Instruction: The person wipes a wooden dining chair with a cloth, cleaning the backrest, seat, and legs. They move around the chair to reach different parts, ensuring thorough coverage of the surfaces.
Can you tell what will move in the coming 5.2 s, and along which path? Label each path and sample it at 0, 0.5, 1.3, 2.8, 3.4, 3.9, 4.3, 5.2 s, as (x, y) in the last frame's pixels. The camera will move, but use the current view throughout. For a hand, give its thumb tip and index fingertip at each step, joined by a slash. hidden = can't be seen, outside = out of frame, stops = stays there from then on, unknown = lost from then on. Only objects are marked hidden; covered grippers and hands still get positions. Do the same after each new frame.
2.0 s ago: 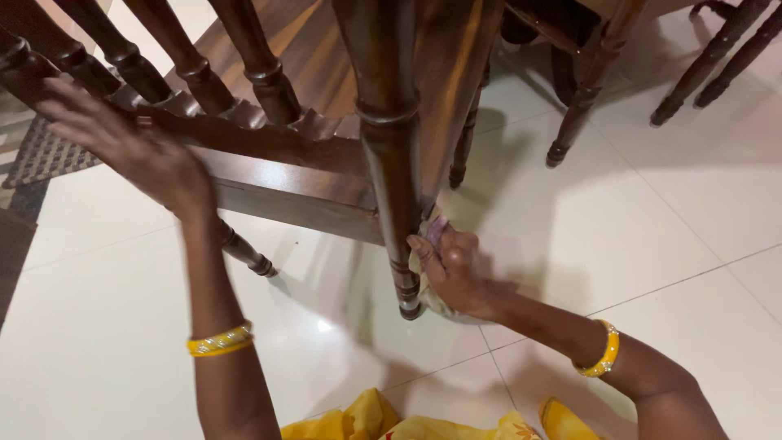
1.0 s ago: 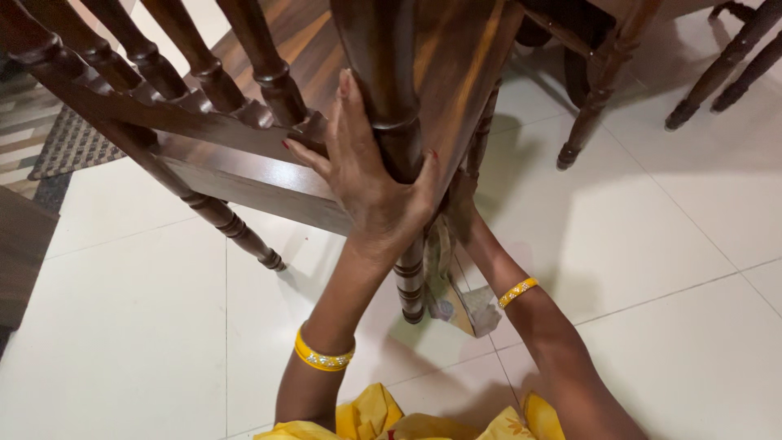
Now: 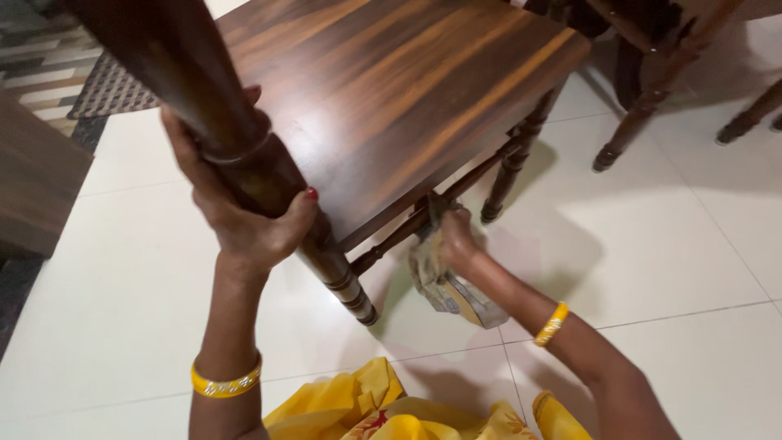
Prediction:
dark wooden dining chair: (348, 128) (325, 110) (357, 70) stops
grey-beige cleaning cloth: (442, 269) (488, 143) (353, 185) (429, 169) (589, 166) (448, 262) (505, 174) (435, 190)
left hand: (311, 184)/(172, 115) (316, 155)/(171, 113) (429, 246)/(455, 227) (464, 218)/(449, 157) (457, 225)/(448, 147) (434, 218)/(428, 173) (429, 204)/(424, 142) (425, 208)/(417, 135)
right hand: (443, 196)/(425, 197) (527, 88)/(483, 93) (335, 167)/(316, 148) (338, 104)/(344, 120) (641, 92)/(643, 77) (378, 208)/(353, 162) (545, 34)/(536, 33) (439, 199)/(456, 163)

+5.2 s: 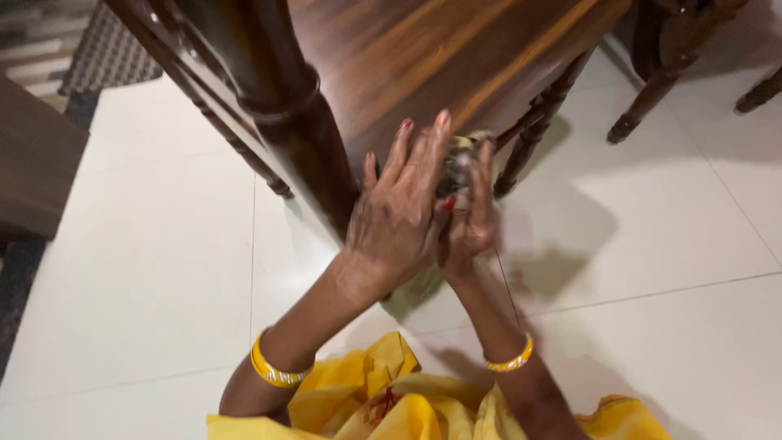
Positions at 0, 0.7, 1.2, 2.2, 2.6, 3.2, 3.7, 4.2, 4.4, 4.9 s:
dark wooden dining chair: (391, 73) (391, 73) (391, 73) (391, 73) (349, 119) (360, 111) (368, 111) (369, 101) (366, 89) (366, 89)
grey-beige cleaning cloth: (455, 177) (428, 280) (481, 216) (459, 216) (390, 234) (425, 252) (409, 287) (411, 278) (409, 281) (483, 217)
left hand: (445, 198)/(439, 119) (426, 205)/(438, 154) (423, 201)/(437, 153) (351, 174)/(246, 139) (371, 157)/(214, 132) (360, 162)/(218, 132) (368, 169)/(251, 140) (350, 170)/(224, 152) (351, 193)/(223, 182) (457, 196)/(469, 156)
right hand: (459, 187)/(478, 147) (448, 162)/(477, 134) (557, 86)/(577, 68) (505, 127)/(529, 101) (397, 257)/(390, 243) (360, 278)/(350, 273) (392, 250)/(375, 236) (376, 241)/(369, 236) (381, 243)/(371, 229) (480, 150)/(478, 131)

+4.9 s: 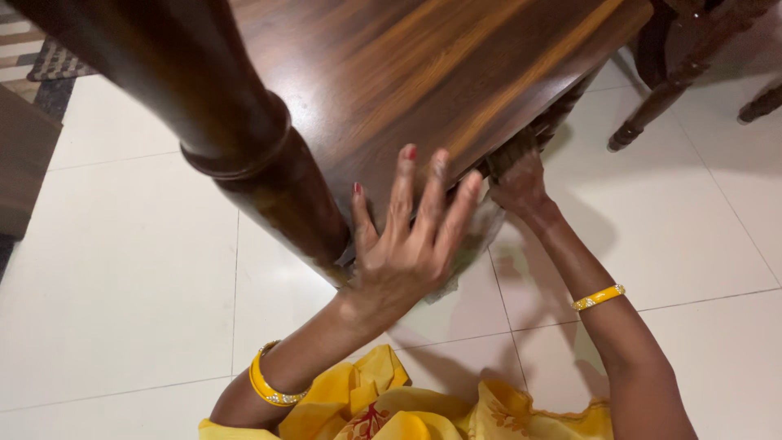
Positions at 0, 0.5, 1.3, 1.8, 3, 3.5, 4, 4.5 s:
grey-beige cleaning cloth: (479, 230) (434, 290) (427, 287) (470, 239) (449, 265) (441, 279) (441, 278) (480, 233)
left hand: (456, 217)/(471, 178) (445, 181)/(453, 138) (450, 178)/(454, 134) (448, 181)/(454, 139) (451, 173)/(455, 135) (442, 174)/(456, 133) (443, 177)/(454, 131) (445, 180)/(452, 139)
right hand: (477, 160)/(475, 141) (422, 232)/(414, 216) (436, 216)/(453, 180) (490, 143)/(495, 150) (477, 172)/(458, 160) (435, 272)/(434, 246) (378, 260)/(382, 223) (508, 150)/(507, 128)

